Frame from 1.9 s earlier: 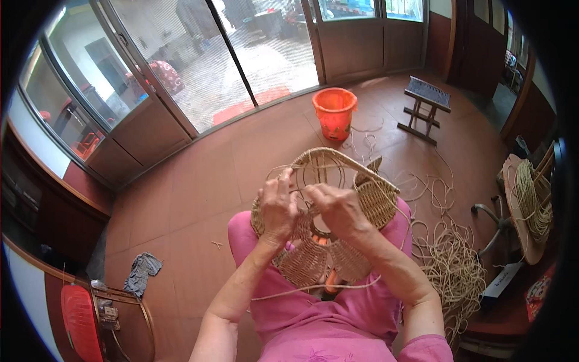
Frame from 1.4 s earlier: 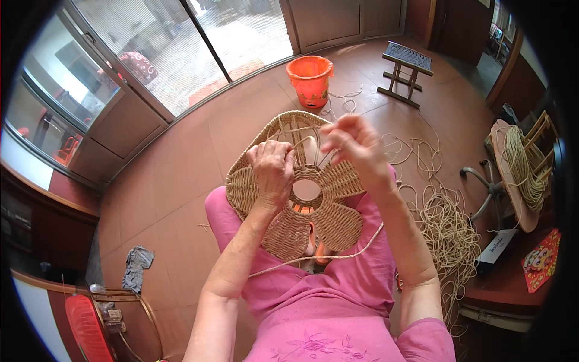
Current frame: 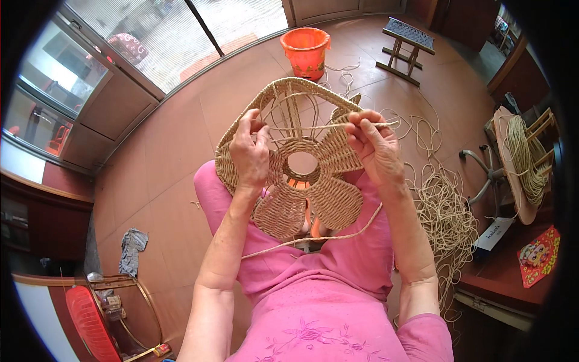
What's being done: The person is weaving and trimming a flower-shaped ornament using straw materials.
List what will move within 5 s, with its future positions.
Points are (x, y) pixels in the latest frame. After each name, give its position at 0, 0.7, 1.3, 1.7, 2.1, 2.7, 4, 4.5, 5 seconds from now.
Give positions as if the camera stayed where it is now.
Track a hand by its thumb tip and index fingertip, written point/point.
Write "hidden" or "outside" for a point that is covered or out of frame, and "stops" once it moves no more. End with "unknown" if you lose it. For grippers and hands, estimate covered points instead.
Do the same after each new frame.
short straw cord: (327, 126) (330, 112) (325, 115) (296, 108) (245, 102) (226, 137) (245, 146) (283, 124) (262, 124)
left hand: (264, 128)/(259, 112) (277, 131)/(275, 126) (280, 138)/(279, 133) (261, 124)/(264, 124) (229, 130)/(238, 129) (223, 135)/(223, 130) (239, 141)/(238, 136) (281, 126)/(280, 125) (260, 128)/(262, 119)
right hand: (366, 123)/(365, 115) (352, 116)/(347, 112) (313, 132)/(315, 129) (313, 138)/(313, 134) (319, 133)/(317, 121) (297, 144)/(296, 133) (293, 147)/(288, 137) (311, 129)/(314, 121) (313, 128)/(316, 120)

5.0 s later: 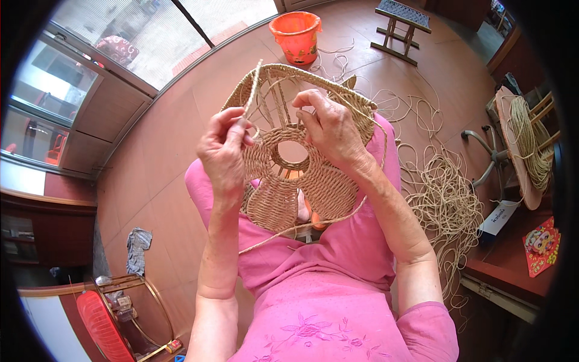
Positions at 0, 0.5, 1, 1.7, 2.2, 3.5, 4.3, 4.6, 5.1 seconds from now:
short straw cord: (246, 116) (234, 111) (311, 112) (288, 84) (294, 100) (283, 88) (304, 100) (328, 126) (302, 89)
left hand: (244, 120)/(245, 110) (215, 129)/(210, 110) (268, 131)/(268, 121) (261, 120)/(258, 112) (264, 124)/(259, 123) (264, 122)/(261, 116) (271, 130)/(270, 119) (276, 133)/(274, 122) (293, 113)/(294, 81)
right hand: (301, 115)/(304, 106) (306, 119)/(305, 114) (317, 127)/(316, 111) (282, 96)/(286, 91) (281, 112)/(289, 106) (279, 95)/(289, 91) (305, 105)/(313, 101) (344, 115)/(340, 106) (315, 102)/(311, 98)

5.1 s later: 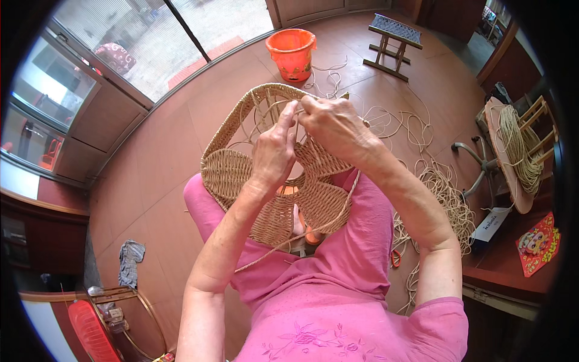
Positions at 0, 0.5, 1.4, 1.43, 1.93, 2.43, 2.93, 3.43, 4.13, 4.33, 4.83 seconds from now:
short straw cord: (299, 109) (288, 119) (284, 133) (284, 133) (275, 126) (265, 128) (262, 125) (268, 121) (262, 146) (260, 146) (258, 144)
left hand: (290, 131)/(291, 101) (271, 142)/(272, 114) (264, 149)/(259, 134) (264, 149)/(259, 134) (262, 142)/(246, 108) (264, 140)/(247, 103) (266, 143)/(241, 105) (266, 140)/(243, 96) (243, 159)/(247, 152) (246, 147)/(247, 145) (248, 143)/(250, 138)
right hand: (311, 121)/(307, 117) (298, 134)/(299, 127) (303, 133)/(306, 129) (304, 134)/(306, 130) (295, 136)/(299, 134) (276, 144)/(283, 142) (276, 148)/(277, 144) (280, 142)/(277, 138) (295, 149)/(291, 144) (287, 152)/(283, 145) (278, 153)/(274, 149)

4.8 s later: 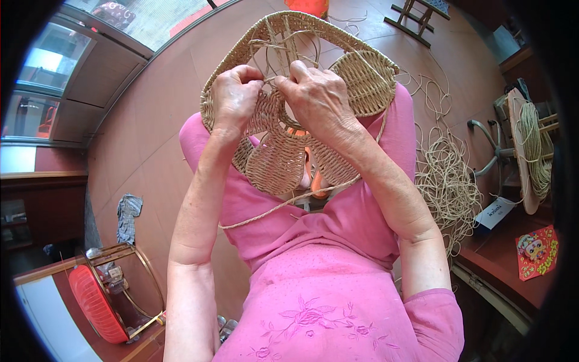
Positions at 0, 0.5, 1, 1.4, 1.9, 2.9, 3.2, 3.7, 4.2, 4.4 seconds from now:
short straw cord: (269, 80) (266, 68) (268, 65) (285, 80) (298, 70) (283, 74) (286, 75) (283, 75) (287, 79) (290, 79)
left hand: (258, 79)/(260, 74) (268, 75)/(255, 57) (267, 90)/(259, 64) (262, 90)/(257, 63) (285, 85)/(286, 78) (258, 86)/(254, 64) (261, 85)/(259, 66) (253, 81)/(248, 58) (269, 87)/(271, 74) (275, 87)/(274, 79)
right hand: (292, 90)/(289, 85) (285, 77)/(283, 73) (279, 87)/(285, 80) (305, 92)/(314, 84) (313, 76)/(321, 71) (317, 76)/(324, 75) (318, 78)/(325, 75) (311, 86)/(317, 72) (310, 89)/(314, 81) (310, 85)/(315, 78)

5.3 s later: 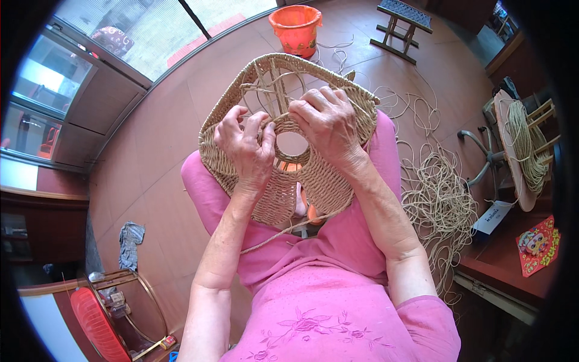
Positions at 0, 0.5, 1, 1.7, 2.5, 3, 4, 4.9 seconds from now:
short straw cord: (279, 116) (277, 117) (277, 119) (277, 117) (278, 115) (277, 111) (271, 119) (267, 112)
left hand: (269, 125)/(266, 118) (265, 121)/(263, 116) (269, 126)/(269, 121) (268, 126)/(267, 126) (276, 123)/(274, 119) (272, 120)/(269, 101) (268, 125)/(257, 99) (265, 105)/(249, 84)
right hand: (295, 114)/(298, 111) (291, 115)/(294, 105) (288, 113)/(295, 109) (289, 111)/(292, 106) (285, 120)/(284, 112) (296, 112)/(300, 109) (283, 123)/(286, 117) (279, 122)/(281, 116)

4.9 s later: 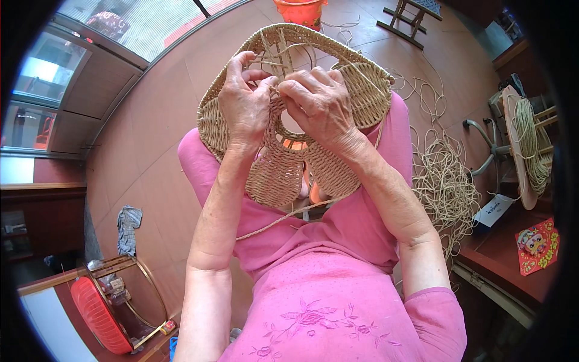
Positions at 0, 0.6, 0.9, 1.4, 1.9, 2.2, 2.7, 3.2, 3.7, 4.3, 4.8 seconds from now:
short straw cord: (273, 87) (271, 88) (274, 89) (276, 90) (275, 91) (272, 89) (284, 88) (275, 93) (288, 73) (286, 81) (281, 104)
left hand: (270, 79)/(253, 57) (272, 78)/(250, 59) (267, 92)/(249, 45) (263, 89)/(263, 37) (262, 85)/(250, 40) (261, 83)/(238, 44) (267, 97)/(252, 55) (270, 99)/(261, 59) (267, 92)/(263, 74) (272, 108)/(272, 86) (259, 117)/(264, 103)
right hand: (286, 97)/(289, 91) (281, 94)/(286, 89) (284, 93)/(287, 88) (284, 95)/(284, 86) (284, 95)/(281, 89) (287, 99)/(282, 93) (300, 83)/(300, 78) (292, 99)/(288, 93) (320, 80)/(320, 75) (302, 101)/(316, 98) (300, 111)/(311, 110)

